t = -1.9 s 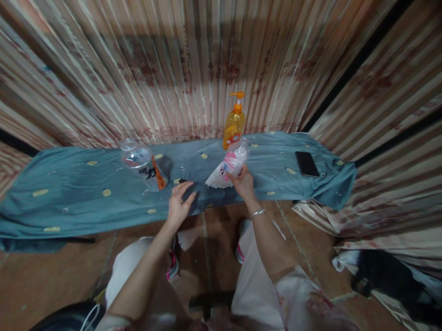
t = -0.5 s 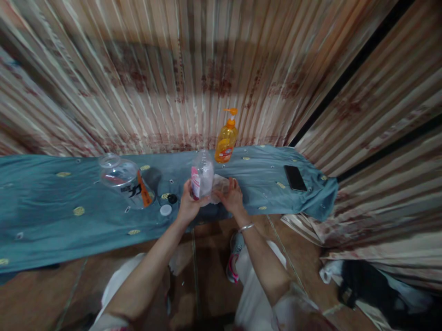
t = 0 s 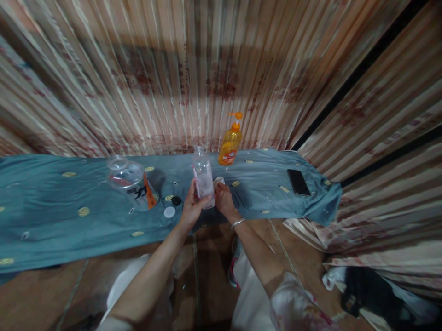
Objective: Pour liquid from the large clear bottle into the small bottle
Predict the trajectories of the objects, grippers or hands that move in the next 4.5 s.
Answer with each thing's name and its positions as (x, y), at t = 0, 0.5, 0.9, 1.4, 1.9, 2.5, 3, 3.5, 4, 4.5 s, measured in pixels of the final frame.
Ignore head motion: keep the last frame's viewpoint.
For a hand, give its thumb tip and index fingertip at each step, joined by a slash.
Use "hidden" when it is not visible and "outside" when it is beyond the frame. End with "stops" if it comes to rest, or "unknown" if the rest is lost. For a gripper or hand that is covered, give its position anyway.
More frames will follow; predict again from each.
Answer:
small clear bottle with pink label: (203, 179) (203, 182) (205, 181) (223, 191) (217, 180) (217, 187) (220, 192) (220, 183) (217, 184) (215, 184)
white tissue: (218, 184) (219, 183) (219, 184) (236, 175) (233, 181) (234, 173) (206, 180) (231, 179) (234, 177) (231, 175)
left hand: (209, 196)/(197, 178) (208, 196)/(200, 183) (213, 199)/(204, 185) (220, 206)/(220, 192) (211, 194)/(208, 187) (226, 209)/(212, 185) (228, 216)/(220, 189) (217, 202)/(204, 184) unknown
right hand: (216, 192)/(211, 191) (221, 179)/(218, 182) (218, 181)/(215, 182) (238, 170)/(232, 172) (231, 176)/(229, 181) (233, 175)/(226, 174) (230, 174)/(223, 179) (230, 175)/(225, 180) (229, 177)/(226, 184) (229, 175)/(228, 188)

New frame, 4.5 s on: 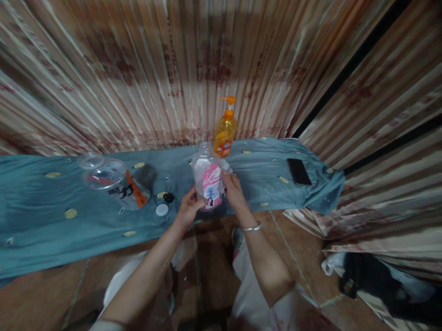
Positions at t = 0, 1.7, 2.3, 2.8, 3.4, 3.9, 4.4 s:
small clear bottle with pink label: (208, 179) (219, 191) (204, 182) (207, 183) (177, 171) (178, 167) (197, 173)
white tissue: (224, 168) (234, 169) (226, 158) (208, 155) (227, 174) (199, 204) (224, 188)
left hand: (209, 199)/(207, 188) (217, 210)/(216, 201) (209, 198)/(202, 183) (202, 198)/(195, 182) (185, 189)/(172, 178) (189, 183)/(177, 177) (204, 185)/(193, 179)
right hand: (222, 169)/(221, 182) (237, 164)/(230, 169) (214, 187)/(204, 170) (207, 151)/(205, 155) (223, 178)/(222, 173) (202, 207)/(195, 207) (227, 184)/(225, 181)

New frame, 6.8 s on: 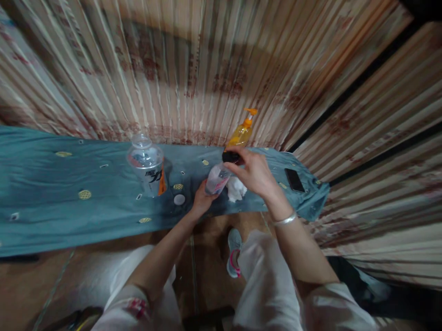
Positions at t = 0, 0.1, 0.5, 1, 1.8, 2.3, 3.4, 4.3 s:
black bottle cap: (231, 156) (236, 156) (226, 163) stops
right hand: (222, 166)/(219, 154) (231, 163)/(227, 152) (229, 166)/(221, 162) (221, 167)/(225, 162) (224, 171)/(221, 158) (222, 169)/(222, 162) stops

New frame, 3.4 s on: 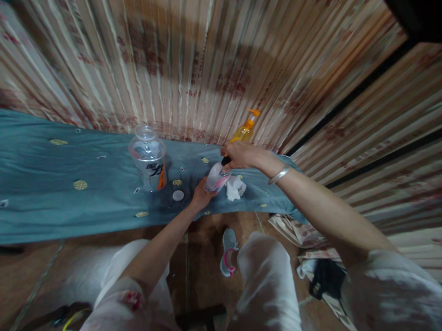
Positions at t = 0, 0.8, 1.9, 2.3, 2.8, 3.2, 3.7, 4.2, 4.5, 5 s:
small clear bottle with pink label: hidden hidden (217, 178) (217, 178) (216, 177) (216, 176) (220, 166) (239, 157) (243, 155) (240, 154)
black bottle cap: (226, 161) (226, 160) (226, 159) (226, 159) (227, 157) (228, 157) (233, 144) (253, 137) (255, 136) (250, 135)
right hand: (222, 169)/(224, 159) (220, 166)/(223, 157) (220, 166)/(224, 158) (221, 166)/(223, 161) (221, 167)/(225, 160) (220, 166)/(224, 161) (221, 152)/(225, 144) (242, 144)/(248, 140) (246, 142)/(251, 137) (242, 140)/(248, 135)

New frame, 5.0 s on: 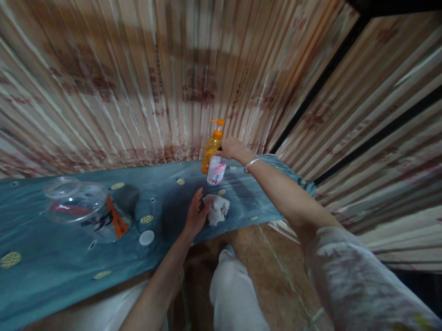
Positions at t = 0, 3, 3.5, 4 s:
large clear bottle with orange label: (90, 210) (172, 232) (204, 242) hidden
white tissue: (218, 210) (196, 204) (220, 210) (206, 204)
left hand: (210, 203)/(203, 189) (181, 252)/(170, 230) (211, 265)/(203, 235) unknown
right hand: (215, 154)/(222, 147) (196, 206)/(202, 186) (217, 201)/(210, 196) (208, 219)/(201, 201)

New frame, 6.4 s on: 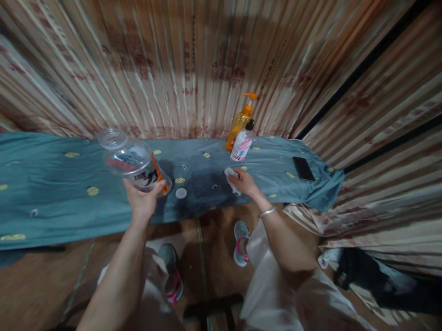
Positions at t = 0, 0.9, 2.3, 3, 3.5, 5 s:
large clear bottle with orange label: (135, 165) (151, 166) (184, 176) (185, 173) (183, 171) (179, 169)
white tissue: (232, 179) (230, 190) stops
white bottle cap: (181, 193) (181, 194) (212, 164) (200, 163) (192, 158) (182, 153)
left hand: (164, 179)/(138, 174) (170, 184)/(145, 172) (174, 191)/(165, 171) (177, 189)/(166, 169) (178, 187)/(165, 168) (179, 185)/(162, 166)
right hand: (229, 177)/(228, 175) (181, 199)/(180, 185) (210, 172)/(208, 157) (207, 170)/(196, 155) (193, 164)/(198, 158) (174, 158)/(192, 151)

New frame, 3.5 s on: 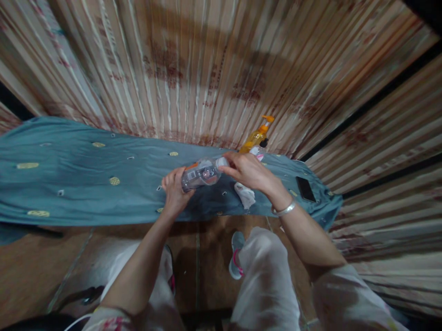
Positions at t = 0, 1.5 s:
white bottle cap: (222, 164) (215, 158)
right hand: (218, 169)/(222, 164) (204, 161)/(217, 158)

